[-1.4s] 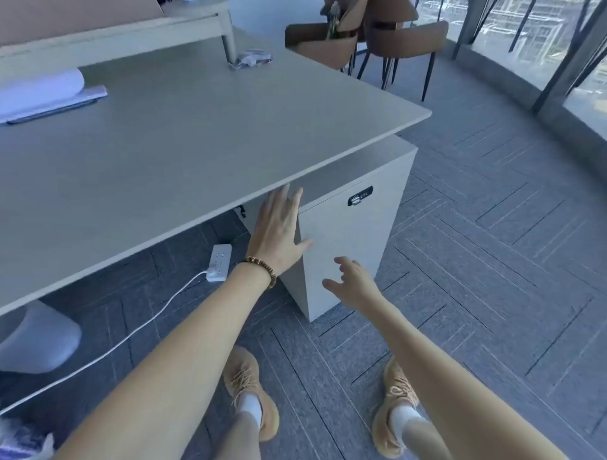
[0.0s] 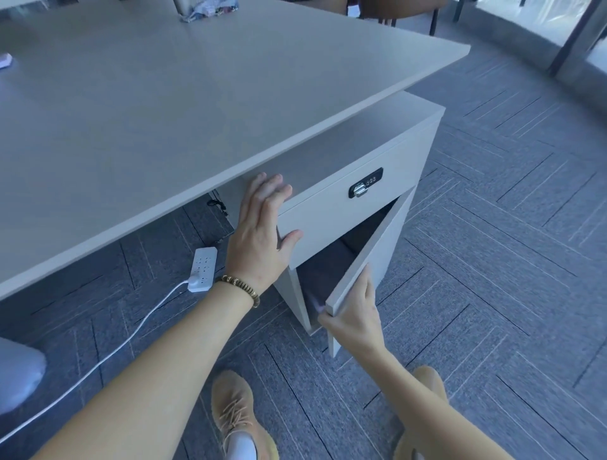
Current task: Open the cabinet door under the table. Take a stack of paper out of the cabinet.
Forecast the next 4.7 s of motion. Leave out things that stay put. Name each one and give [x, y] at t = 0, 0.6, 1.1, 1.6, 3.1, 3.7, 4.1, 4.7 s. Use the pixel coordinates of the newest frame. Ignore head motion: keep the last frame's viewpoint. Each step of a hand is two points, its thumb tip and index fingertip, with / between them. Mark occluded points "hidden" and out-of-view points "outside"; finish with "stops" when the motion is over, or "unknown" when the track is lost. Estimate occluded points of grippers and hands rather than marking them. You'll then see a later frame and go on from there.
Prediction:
grey cabinet door: [374, 258] [409, 281] [451, 283] [464, 268] [467, 253] stops
left hand: [298, 229]/[286, 186] [302, 233]/[287, 192] [290, 230]/[283, 190] [302, 232]/[287, 195] [332, 295]/[320, 296] [322, 290]/[318, 299] unknown
right hand: [320, 313]/[364, 264] [414, 354]/[422, 316] [526, 343]/[515, 321] [554, 292]/[569, 276] [368, 286]/[370, 274] [355, 277]/[367, 268] [369, 286]/[367, 284] [359, 264]/[361, 274]

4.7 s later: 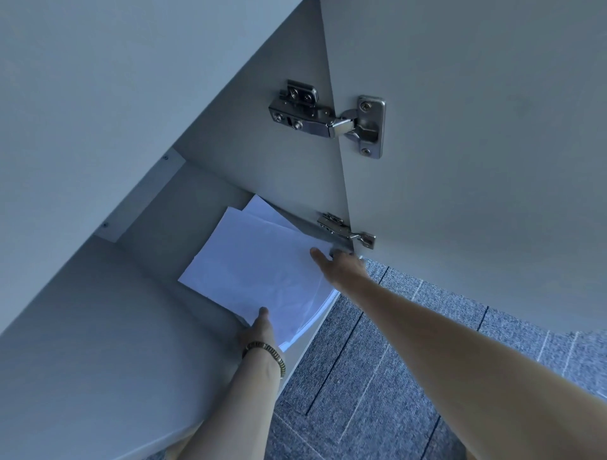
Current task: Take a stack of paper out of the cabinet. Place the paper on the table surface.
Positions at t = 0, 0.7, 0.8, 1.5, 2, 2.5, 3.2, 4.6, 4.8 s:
stack of white paper: [263, 272] [309, 315] [310, 317] [351, 409] hidden hidden hidden hidden hidden
left hand: [264, 303]/[256, 323] [303, 338]/[316, 339] [306, 339]/[323, 341] [340, 459]/[332, 429] unknown
right hand: [314, 247]/[327, 257] [362, 287]/[370, 295] [364, 294]/[376, 302] [396, 356]/[394, 346] unknown

